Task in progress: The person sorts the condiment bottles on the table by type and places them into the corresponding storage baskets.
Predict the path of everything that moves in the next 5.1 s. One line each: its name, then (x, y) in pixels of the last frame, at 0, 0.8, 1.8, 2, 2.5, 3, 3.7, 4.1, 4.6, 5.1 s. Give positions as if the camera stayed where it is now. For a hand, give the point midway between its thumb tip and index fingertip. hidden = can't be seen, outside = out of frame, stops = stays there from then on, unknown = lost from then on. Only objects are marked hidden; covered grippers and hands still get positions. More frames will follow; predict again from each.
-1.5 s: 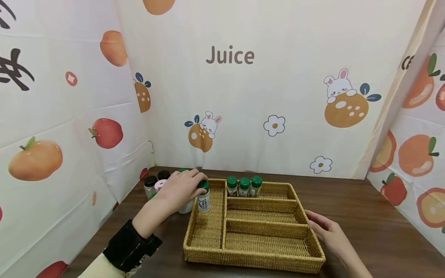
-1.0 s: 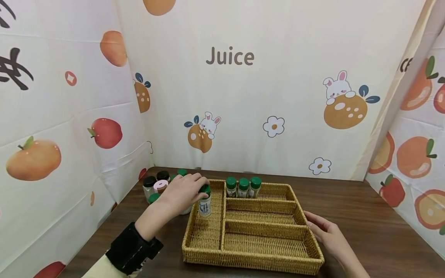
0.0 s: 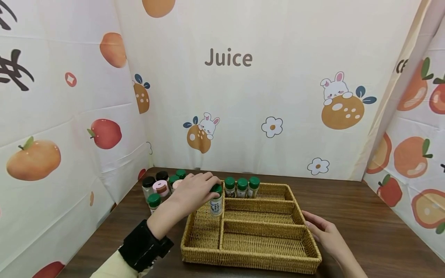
green-capped spice bottle with white label: (216, 201) (222, 203) (231, 202) (235, 202) (249, 200) (262, 194) (266, 184) (264, 186) stops
left hand: (220, 192) (227, 193) (237, 193) (241, 194) (256, 193) (268, 185) (272, 177) (270, 181) (266, 183) (261, 172)

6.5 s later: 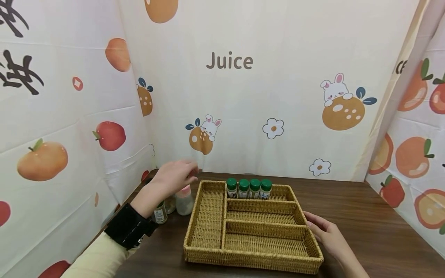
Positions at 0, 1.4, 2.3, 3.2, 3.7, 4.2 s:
shaker with peach-pink cap: (184, 200) (184, 200) (184, 199) (184, 199) (186, 194) (186, 187)
left hand: (196, 180) (163, 200) (187, 189) (189, 188) (189, 183) (188, 177)

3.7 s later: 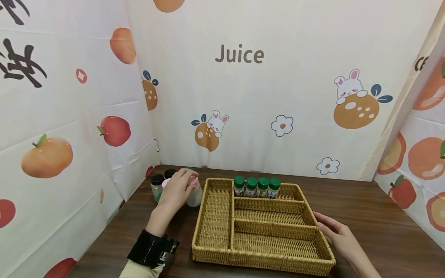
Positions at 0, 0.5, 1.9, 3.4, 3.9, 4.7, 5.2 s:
shaker with peach-pink cap: (193, 192) (194, 186) (220, 189) (225, 189) stops
glass jar with lilac-pink lid: (166, 185) (166, 185) (166, 185) (166, 185) (166, 185) (174, 199) (177, 193)
left hand: (196, 182) (196, 176) (221, 179) (207, 181) (182, 180) (173, 185) (179, 181)

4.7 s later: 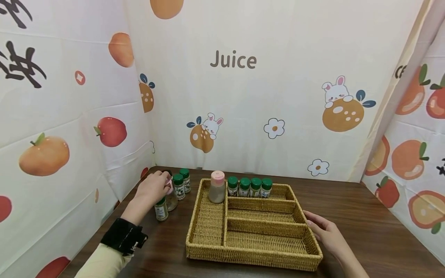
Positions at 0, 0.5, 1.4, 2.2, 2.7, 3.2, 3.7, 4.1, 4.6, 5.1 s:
glass jar with lilac-pink lid: (170, 195) (173, 190) (210, 192) (218, 200) (222, 201) stops
green-capped bottle of tan spice: (161, 208) (161, 208) (161, 208) (161, 208) (161, 208) (161, 208) (162, 207) (163, 208) (166, 205) (173, 201)
left hand: (168, 185) (174, 180) (211, 184) (213, 190) (184, 190) (163, 198) (161, 200) (161, 200) (163, 196) (168, 191)

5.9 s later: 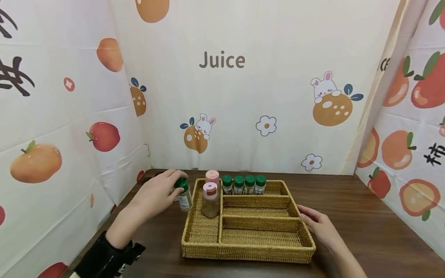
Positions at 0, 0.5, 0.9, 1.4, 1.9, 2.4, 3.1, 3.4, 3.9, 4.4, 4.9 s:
green-capped bottle of tan spice: (184, 195) (216, 190) (231, 191) (250, 187) (264, 180) (274, 177) (269, 183) stops
left hand: (184, 184) (219, 181) (236, 182) (255, 180) (271, 173) (280, 171) (274, 178) (273, 178) (269, 179) (249, 172) (216, 164)

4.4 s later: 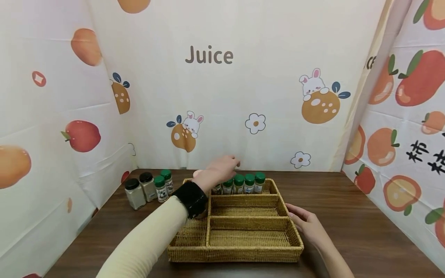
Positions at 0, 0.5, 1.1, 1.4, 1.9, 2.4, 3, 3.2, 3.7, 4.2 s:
square jar with black lid: (135, 194) (135, 194) (135, 194) (135, 194) (134, 196) (134, 197) (131, 196) (134, 193) (154, 184) (184, 180)
left hand: (238, 172) (204, 164) (166, 166) (151, 170) (135, 185) (132, 189) (134, 187) (136, 183) (158, 170) (191, 166)

